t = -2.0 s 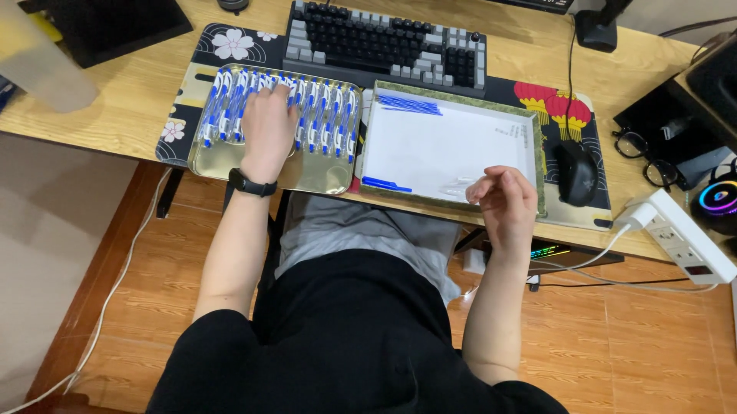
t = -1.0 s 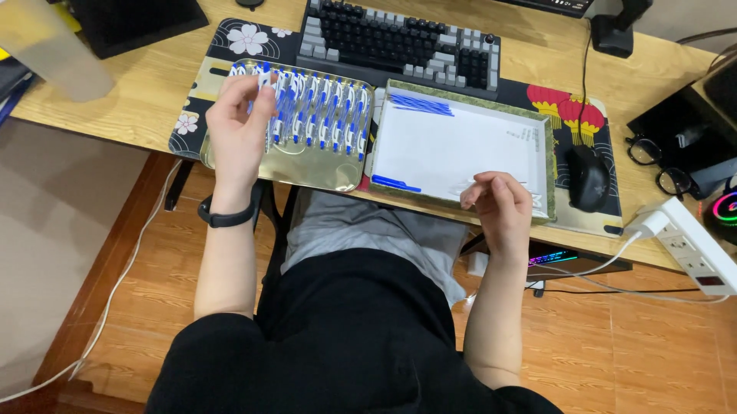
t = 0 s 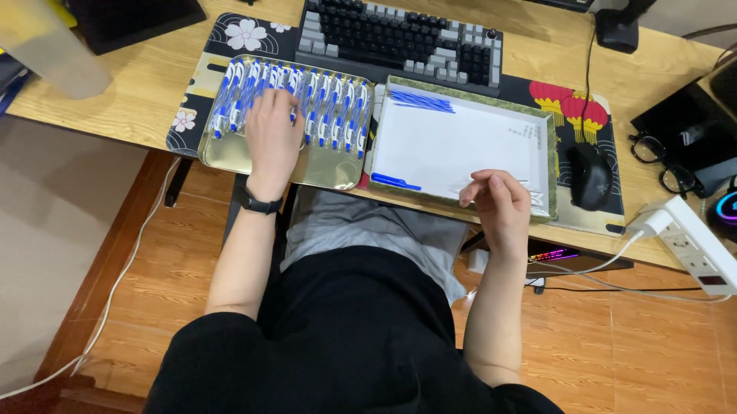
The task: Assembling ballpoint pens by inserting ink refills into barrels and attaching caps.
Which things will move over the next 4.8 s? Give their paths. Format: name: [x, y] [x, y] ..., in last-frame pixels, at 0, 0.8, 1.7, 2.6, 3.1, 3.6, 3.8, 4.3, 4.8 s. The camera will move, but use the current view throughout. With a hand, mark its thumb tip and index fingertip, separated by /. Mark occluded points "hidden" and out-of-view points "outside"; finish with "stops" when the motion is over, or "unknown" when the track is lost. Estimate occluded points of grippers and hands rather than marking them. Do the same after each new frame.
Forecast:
clear pen barrel with white clip: hidden hidden [493, 185] [419, 169] [405, 154] [385, 141] [388, 150] [393, 157] [394, 154]
small metal spring: hidden hidden hidden hidden hidden [497, 138] [445, 148] [419, 156] [421, 150]
left hand: [295, 114]/[295, 106] [299, 115]/[298, 114] [325, 117]/[329, 118] [410, 165]/[413, 163] [400, 166]/[407, 149] [374, 150]/[396, 133] [379, 158]/[404, 146] [389, 159]/[409, 152] [388, 156]/[409, 150]
right hand: [496, 178]/[475, 175] [496, 176]/[475, 173] [498, 190]/[495, 182] [440, 178]/[431, 177] [522, 125]/[530, 145] [491, 140]/[494, 137] [453, 153]/[447, 145] [426, 160]/[418, 156] [430, 153]/[423, 148]

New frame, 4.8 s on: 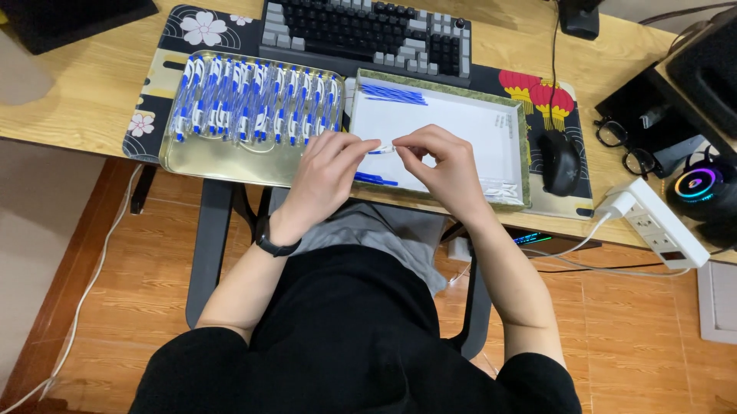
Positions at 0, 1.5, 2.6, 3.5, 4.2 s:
clear pen barrel with white clip: [364, 151] [335, 132] [336, 152] stops
blue ink refill: hidden hidden [381, 148] [367, 142] [351, 146]
left hand: [359, 153]/[379, 146] [341, 138]/[345, 124] [359, 151]/[363, 147] [356, 149]/[362, 140] [355, 148]/[362, 141]
right hand: [401, 148]/[393, 143] [400, 93]/[396, 90] [399, 148]/[391, 149] [408, 122]/[392, 107] [378, 157]/[372, 148]

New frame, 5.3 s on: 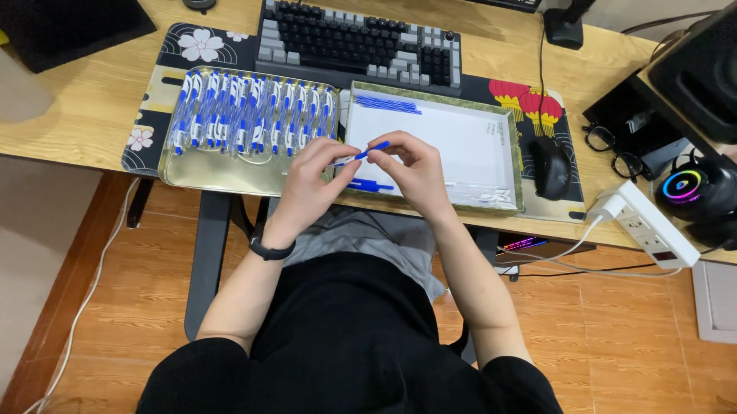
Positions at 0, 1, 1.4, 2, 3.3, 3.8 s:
clear pen barrel with white clip: [337, 164] [341, 171] [342, 170] [341, 172] [364, 160] [374, 164]
blue pen cap: [375, 148] [367, 163] [365, 163] [366, 164] [389, 158] [395, 164]
left hand: [359, 162]/[361, 152] [363, 168]/[368, 154] [365, 172]/[371, 156] stops
right hand: [370, 153]/[370, 145] [372, 164]/[372, 161] [369, 166]/[371, 165] [367, 168]/[369, 168] [404, 154]/[389, 158] [407, 157]/[383, 158]

